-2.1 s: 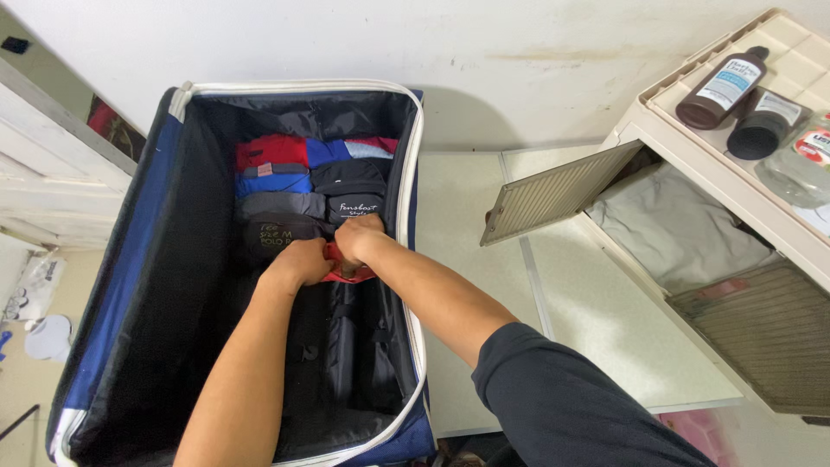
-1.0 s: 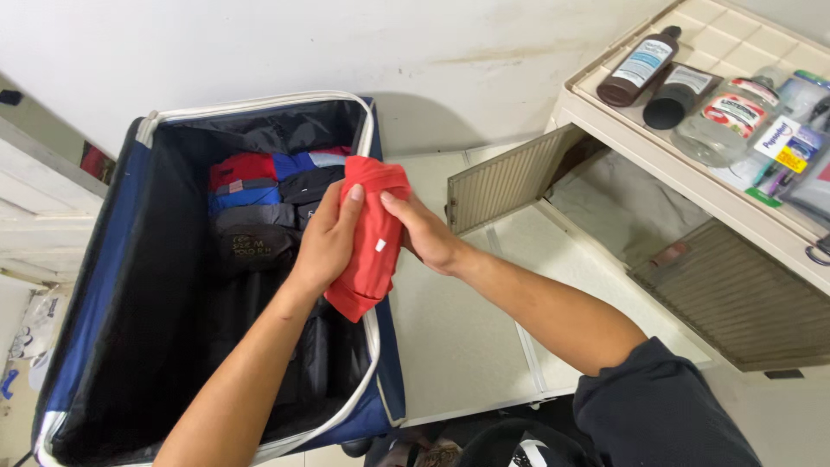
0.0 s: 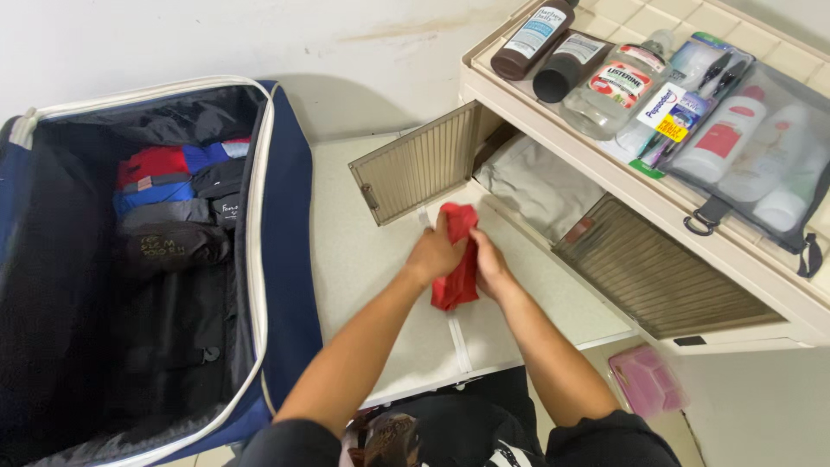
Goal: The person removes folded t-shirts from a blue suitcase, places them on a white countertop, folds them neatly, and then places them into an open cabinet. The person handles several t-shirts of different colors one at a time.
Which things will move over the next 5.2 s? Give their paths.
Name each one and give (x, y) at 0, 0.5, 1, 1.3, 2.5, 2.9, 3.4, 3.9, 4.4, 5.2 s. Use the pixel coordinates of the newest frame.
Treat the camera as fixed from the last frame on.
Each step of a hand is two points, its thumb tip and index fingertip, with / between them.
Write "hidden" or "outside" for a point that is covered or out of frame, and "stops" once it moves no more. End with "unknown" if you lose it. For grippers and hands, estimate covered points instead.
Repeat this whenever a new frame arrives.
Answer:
red printed t-shirt: (455, 257) (432, 282) (426, 281) (428, 283) (430, 289) (430, 292) (429, 292) (431, 286) (416, 292) (413, 288)
left hand: (463, 242)/(437, 211) (441, 286)/(416, 262) (443, 304)/(410, 263) (438, 303)/(415, 267) (434, 306)/(417, 273) (435, 308)/(418, 274) (434, 307)/(416, 275) (445, 309)/(434, 278) (410, 309)/(404, 281) (416, 309)/(413, 285)
right hand: (474, 229)/(452, 231) (451, 276)/(446, 262) (448, 279)/(446, 266) (448, 280)/(446, 267) (446, 286)/(447, 271) (446, 287)/(446, 273) (446, 287)/(446, 273) (447, 291)/(442, 274) (428, 304)/(435, 274) (423, 306)/(436, 271)

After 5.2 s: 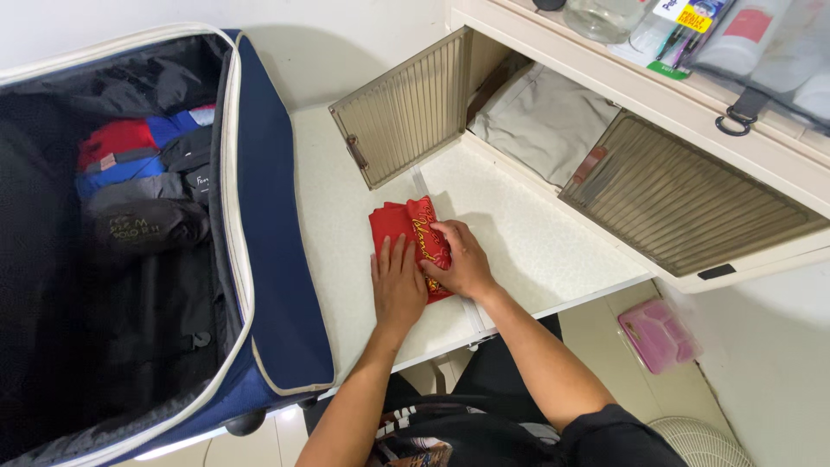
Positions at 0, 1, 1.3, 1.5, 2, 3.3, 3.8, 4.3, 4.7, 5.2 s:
red printed t-shirt: (411, 244) (422, 240) (428, 248) (430, 248) (434, 249) (430, 235) (433, 247) (430, 239) (422, 235) (418, 234)
left hand: (417, 267)/(411, 242) (434, 279)/(410, 241) (429, 272)/(410, 240) (430, 272)/(410, 240) (429, 273)/(409, 243) (405, 249)/(397, 229) (412, 260)/(404, 234) (423, 254)/(412, 235) (423, 264)/(401, 246) (422, 265)/(409, 237)
right hand: (424, 262)/(434, 222) (407, 245)/(409, 217) (438, 242)/(448, 216) (440, 241)/(453, 212) (455, 236)/(475, 212) (449, 240)/(456, 209) (448, 247)/(469, 216) (441, 256)/(456, 224) (445, 255)/(456, 230) (424, 248)/(423, 223)

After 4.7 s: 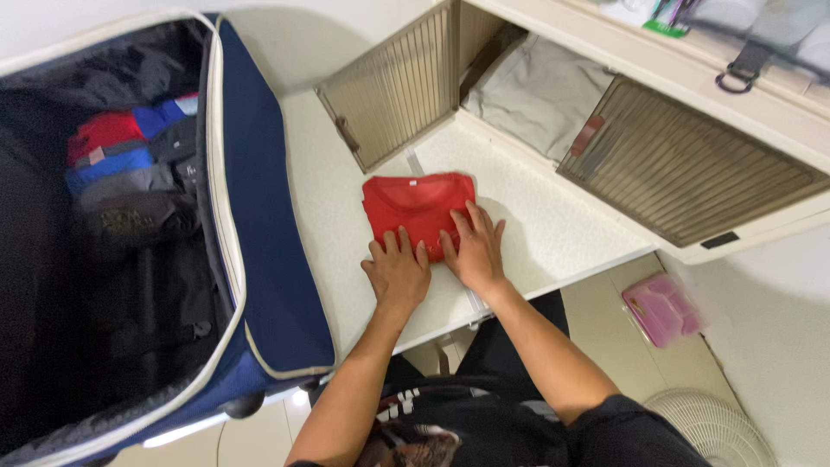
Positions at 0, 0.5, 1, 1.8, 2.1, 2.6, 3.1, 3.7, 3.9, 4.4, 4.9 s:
red printed t-shirt: (420, 218) (416, 217) (410, 224) (414, 226) (412, 226) (410, 218) (413, 218) (418, 224) (427, 229) (439, 230) (438, 232)
right ribbed translucent cabinet door: (677, 165) (677, 165) (677, 165) (677, 165) (677, 165) (677, 165) (677, 165) (677, 165) (677, 165) (694, 174) (688, 185)
left hand: (422, 247)/(399, 230) (421, 248)/(407, 221) (391, 235)/(364, 219) (367, 214)/(347, 204) (371, 221)/(353, 200) (407, 230)/(393, 208) (412, 230)/(398, 206) (418, 237)/(393, 209) (425, 241)/(402, 212) stops
right hand: (443, 237)/(454, 212) (422, 231)/(420, 206) (418, 233)/(427, 200) (421, 234)/(429, 202) (420, 234)/(428, 203) (424, 230)/(426, 202) (410, 216)/(414, 190) (446, 212)/(460, 183) (453, 222)/(470, 192) (541, 173)/(571, 152) (542, 186)/(565, 172)

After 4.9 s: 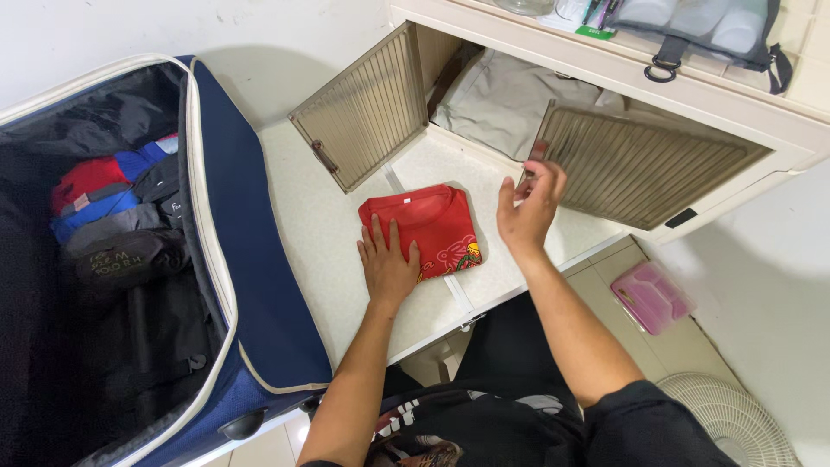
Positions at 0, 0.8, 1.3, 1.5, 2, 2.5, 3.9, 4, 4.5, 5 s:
red printed t-shirt: (420, 236) (416, 229) (455, 227) (447, 230) (477, 238) (511, 203) (551, 164) (553, 163) (555, 157) (576, 140)
right ribbed translucent cabinet door: (635, 163) (639, 216) (713, 257) stops
left hand: (414, 244)/(390, 220) (414, 245)/(391, 222) (468, 240)/(448, 204) (453, 223)/(411, 194) (485, 211)/(482, 197) (529, 167)/(528, 136) (575, 179)/(581, 146) (577, 177)/(581, 145) (561, 193)/(558, 156) (514, 207)/(510, 180)
right hand: (509, 180)/(527, 165) (503, 222)/(551, 198) (584, 247)/(645, 241) (591, 242)/(642, 232) (561, 212)/(576, 205) (570, 205)/(577, 183) (596, 157)/(615, 140) (594, 158)/(608, 143) (584, 165)/(603, 147) (576, 164)/(602, 142)

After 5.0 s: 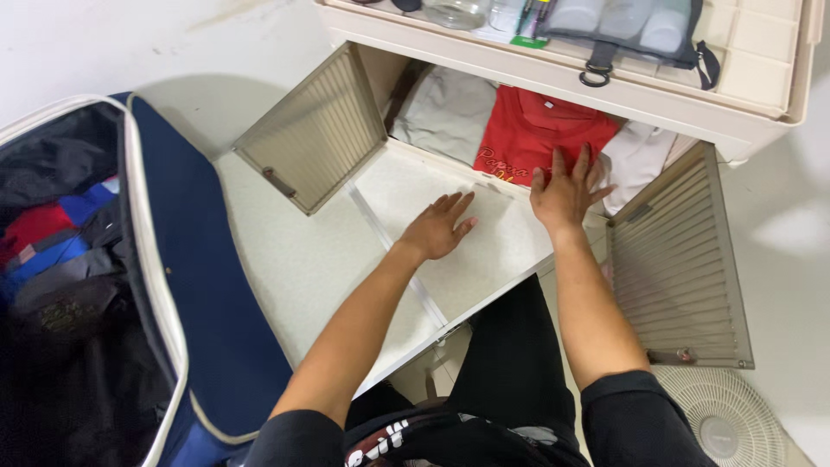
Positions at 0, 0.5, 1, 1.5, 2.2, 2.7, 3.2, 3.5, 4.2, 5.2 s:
red printed t-shirt: (542, 137) (469, 124) stops
charcoal t-shirt with yellow lettering: (65, 311) (65, 311) (65, 311) (65, 311) (65, 311) (69, 326) (66, 323) (44, 285) (21, 232) (375, 226)
left hand: (474, 221)/(469, 194) (398, 166)/(390, 137) (164, 214)/(164, 176) (58, 293)/(37, 271) (51, 348)/(39, 314) (52, 357)/(37, 323) (53, 345)/(29, 309) (30, 317)/outside (24, 251)/(33, 234) (382, 204)/(341, 199)
right hand: (532, 171)/(555, 147) (456, 143)/(473, 100) (363, 128)/(362, 81) (266, 158)/(249, 116) (37, 306)/(4, 282) (97, 339)/(57, 292) (90, 333)/(94, 309) (32, 266)/(1, 280) (53, 229)/(56, 215) (370, 219)/(373, 203)

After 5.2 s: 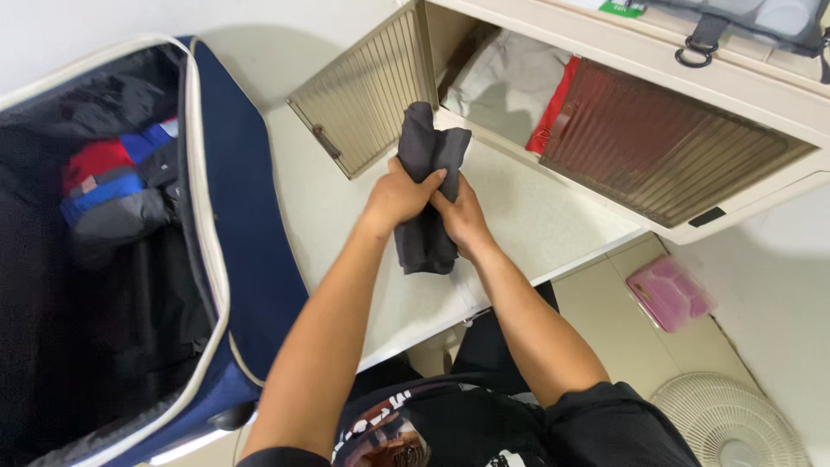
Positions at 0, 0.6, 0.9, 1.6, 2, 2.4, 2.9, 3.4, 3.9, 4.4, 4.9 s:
charcoal t-shirt with yellow lettering: (428, 195) (410, 233) (407, 232) (397, 237) (403, 238) (404, 241) (405, 240) (405, 241) (382, 205) (426, 212) (408, 211)
left hand: (441, 172)/(395, 162) (428, 234)/(428, 208) (396, 258)/(393, 222) (389, 263)/(369, 237) (389, 235)/(371, 209) (386, 231)/(367, 212) (374, 225)/(336, 210) (376, 223)/(374, 222) (384, 214)/(388, 182) (409, 256)/(383, 231) (368, 243)/(343, 214)
right hand: (428, 186)/(430, 169) (428, 208)/(433, 182) (408, 218)/(407, 196) (394, 241)/(396, 211) (376, 214)/(380, 188) (415, 203)/(423, 174) (427, 208)/(436, 178) (408, 209)/(418, 190) (423, 169)/(391, 172) (470, 194)/(483, 174) (454, 212)/(469, 210)

